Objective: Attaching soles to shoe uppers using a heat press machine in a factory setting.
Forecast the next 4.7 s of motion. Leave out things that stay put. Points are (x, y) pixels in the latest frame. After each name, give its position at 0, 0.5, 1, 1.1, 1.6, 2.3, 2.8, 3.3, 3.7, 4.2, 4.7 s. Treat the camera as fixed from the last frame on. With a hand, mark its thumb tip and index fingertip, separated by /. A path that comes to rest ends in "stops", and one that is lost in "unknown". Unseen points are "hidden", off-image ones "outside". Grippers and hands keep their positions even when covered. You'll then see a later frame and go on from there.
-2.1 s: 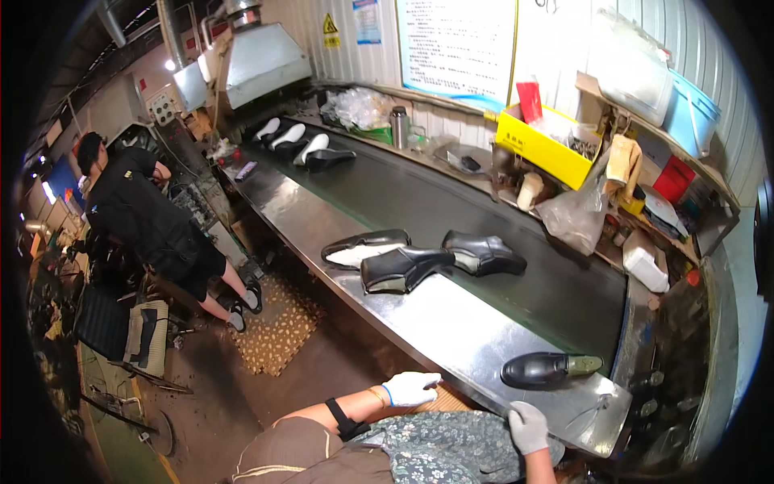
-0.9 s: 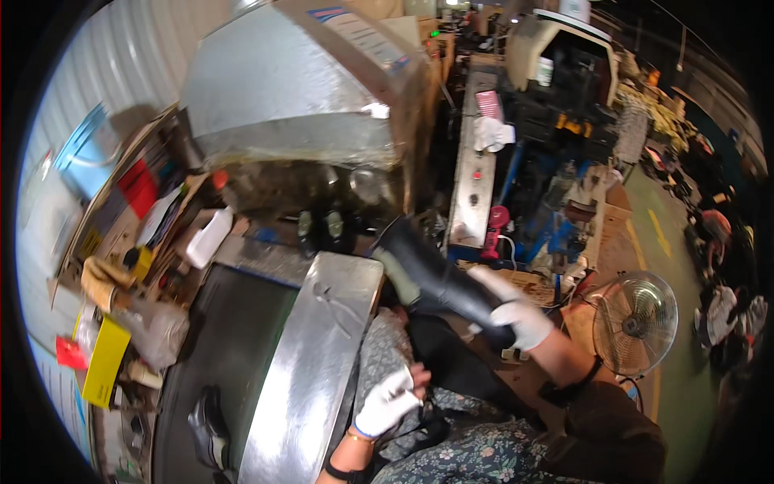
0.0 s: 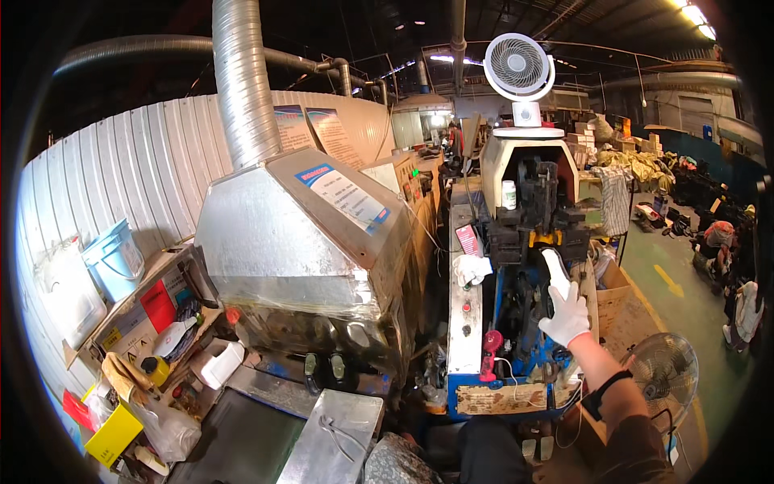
black leather shoe on green last: outside outside outside outside outside outside outside outside outside outside (326, 476)
left hand: outside outside outside outside outside outside outside outside outside (240, 476)/(233, 470) outside
right hand: (547, 321)/(556, 288) (546, 299)/(533, 259) (462, 390)/(460, 380) (431, 414)/(422, 406) outside outside/(350, 483) outside outside outside outside (351, 414)/(344, 407)

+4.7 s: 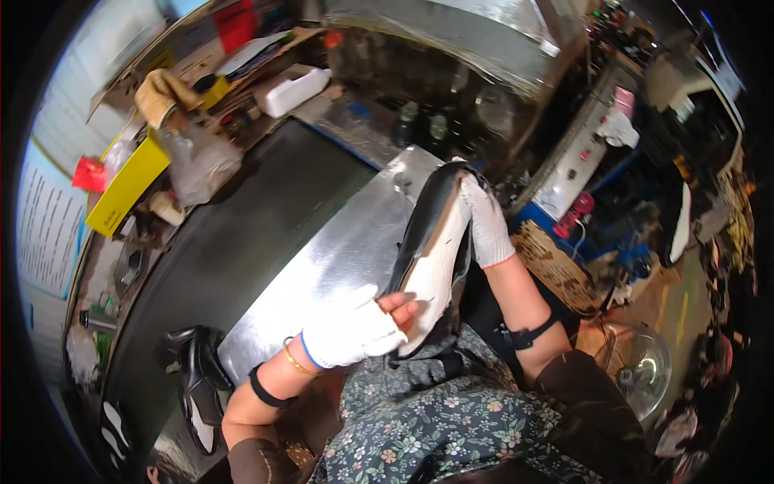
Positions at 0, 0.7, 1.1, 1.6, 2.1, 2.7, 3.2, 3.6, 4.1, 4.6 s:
black leather shoe on green last: (677, 223) (677, 223) (677, 223) (677, 223) (677, 223) (677, 223) (677, 223) (684, 202) (626, 214) (463, 351)
black leather shoe on green last: (433, 258) (485, 301) (486, 297) (444, 315) (446, 308) (431, 294) (433, 292) (336, 255) (342, 255) (342, 255)
left hand: (378, 307)/(397, 295) (447, 249)/(455, 248) (458, 260)/(454, 242) (436, 278)/(431, 259) (419, 250)/(431, 245) (418, 295)/(401, 288) (431, 338)/(399, 300) (348, 326)/(339, 298) (477, 306)/(477, 279) (458, 338)/(451, 302)
right hand: (461, 184)/(451, 172) (459, 295)/(461, 263) (463, 278)/(459, 251) (461, 285)/(452, 292) (455, 308)/(452, 281) (434, 292)/(448, 271) (443, 288)/(448, 268) (652, 204)/(668, 185) (608, 256)/(653, 225) (490, 354)/(469, 330)

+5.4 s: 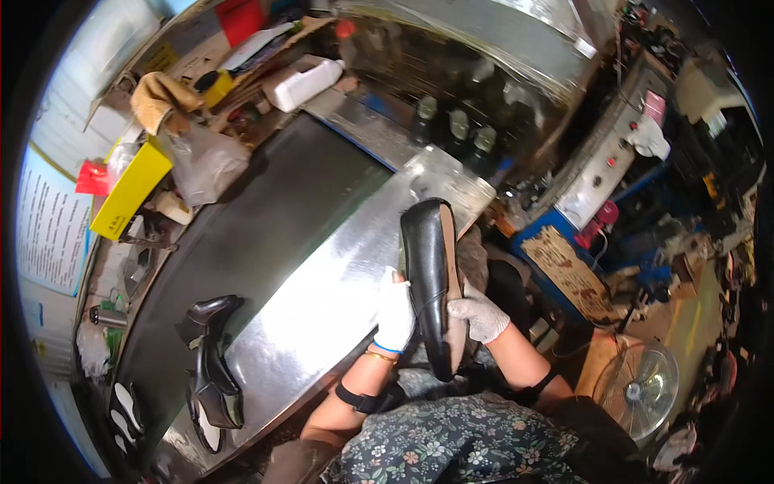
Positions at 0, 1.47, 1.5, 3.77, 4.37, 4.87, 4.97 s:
black leather shoe on green last: (433, 286) (425, 327) (427, 321) hidden hidden hidden hidden
black leather shoe on green last: (208, 317) (208, 317) (208, 317) (233, 296) (226, 284) (430, 347) (435, 352)
left hand: (395, 272)/(403, 263) (414, 288)/(395, 267) (410, 279)/(388, 264) (233, 271)/(214, 300) (252, 278)/(239, 268) (461, 319)/(439, 293) (463, 293)/(442, 278)
right hand: (444, 306)/(434, 259) (427, 360)/(432, 301) (425, 366)/(432, 306) (616, 285)/(620, 270) (518, 249)/(515, 236) (485, 239)/(471, 230) (478, 264)/(468, 248)

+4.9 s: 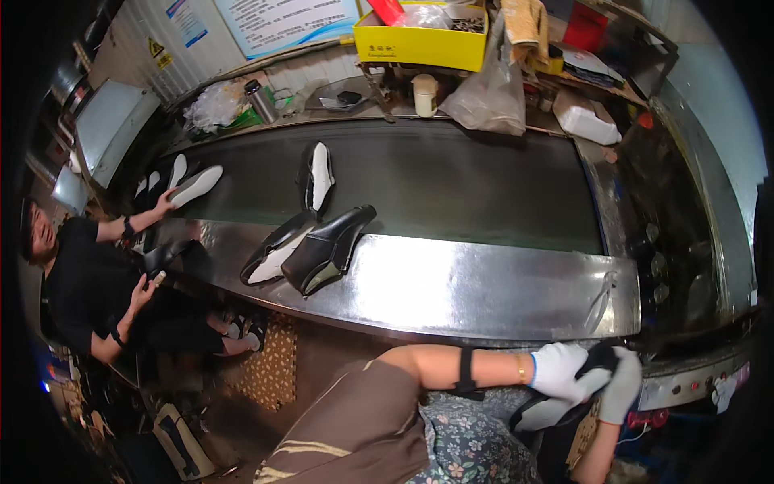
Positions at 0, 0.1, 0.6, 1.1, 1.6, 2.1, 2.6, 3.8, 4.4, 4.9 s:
black leather shoe on green last: hidden hidden hidden hidden hidden hidden hidden hidden (597, 350) (626, 203)
black leather shoe on green last: (566, 390) (559, 396) (570, 395) (582, 391) (562, 397) (558, 386) (555, 378) (533, 273) stops
left hand: (579, 389)/(576, 360) (593, 374)/(584, 353) (599, 366)/(605, 344) (589, 364)/(600, 344) (578, 368)/(582, 349) (583, 338)/(574, 346) (560, 358)/(540, 353) (543, 395)/(562, 378) (568, 312)/(565, 313) (605, 203)/(609, 186)
right hand: (629, 354)/(624, 340) (608, 365)/(609, 349) (603, 365)/(607, 352) (585, 396)/(576, 397) (567, 389)/(572, 387) (561, 386)/(573, 378) (562, 376)/(579, 372) unknown

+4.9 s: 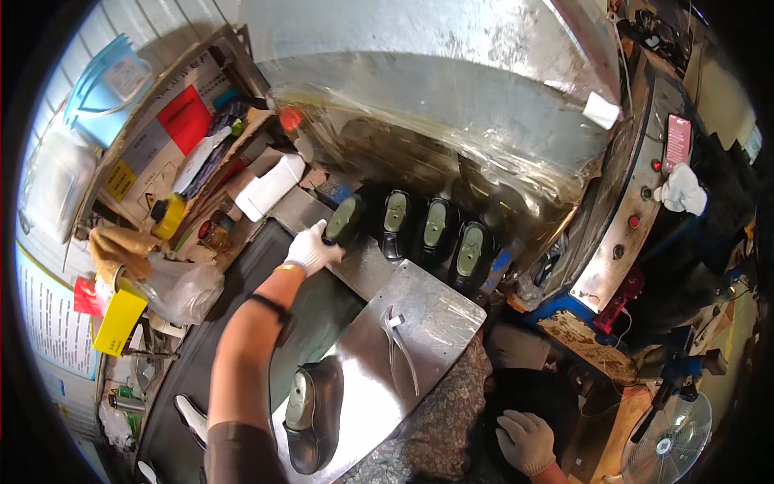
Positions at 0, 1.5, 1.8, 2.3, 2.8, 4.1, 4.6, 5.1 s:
black leather shoe on green last: (470, 257) (445, 221) (439, 227) stops
black leather shoe on green last: (346, 220) (355, 173) stops
black leather shoe on green last: (311, 414) (311, 414) (311, 414) (315, 394) (568, 452) hidden hidden hidden
black leather shoe on green last: (192, 419) (192, 419) (192, 419) (192, 419) (192, 419) (192, 419) (204, 405) (221, 410)
black leather shoe on green last: (435, 232) (406, 208) stops
left hand: (331, 245)/(322, 224) (448, 219)/(441, 195) (368, 363)/(353, 326) (326, 426)/(291, 390) outside/(460, 461) (417, 479)/(417, 456) (237, 409)/(223, 415) (238, 408)/(244, 406)
right hand: (500, 432)/(503, 421) (482, 436)/(480, 426) (498, 428)/(499, 417) (439, 465)/(435, 459) outside/(604, 422) unknown

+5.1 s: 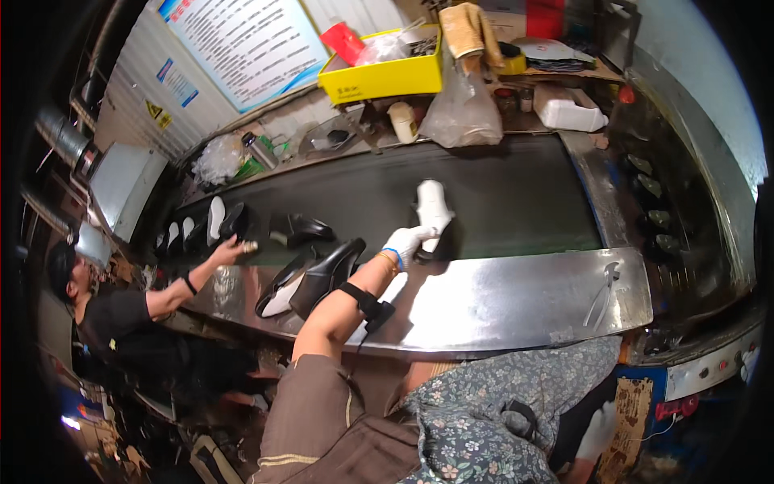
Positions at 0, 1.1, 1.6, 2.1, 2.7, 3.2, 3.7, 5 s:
black leather shoe on green last: (433, 218) (533, 321) (560, 404) (570, 423) (561, 413) (568, 403) (579, 405) (593, 364)
left hand: (432, 231)/(432, 234) (510, 353)/(508, 334) (608, 374)/(610, 346) (613, 372)/(620, 346) (610, 374)/(618, 351) (589, 369)/(595, 347) (583, 365)/(586, 344) (522, 380)/(530, 363)
right hand: (600, 414)/(605, 408) (644, 380)/(690, 343) (623, 346)/(625, 336) (628, 365)/(630, 358) (624, 372)/(630, 351) (590, 392)/(584, 407) (581, 391)/(582, 393) (591, 359)/(602, 339)

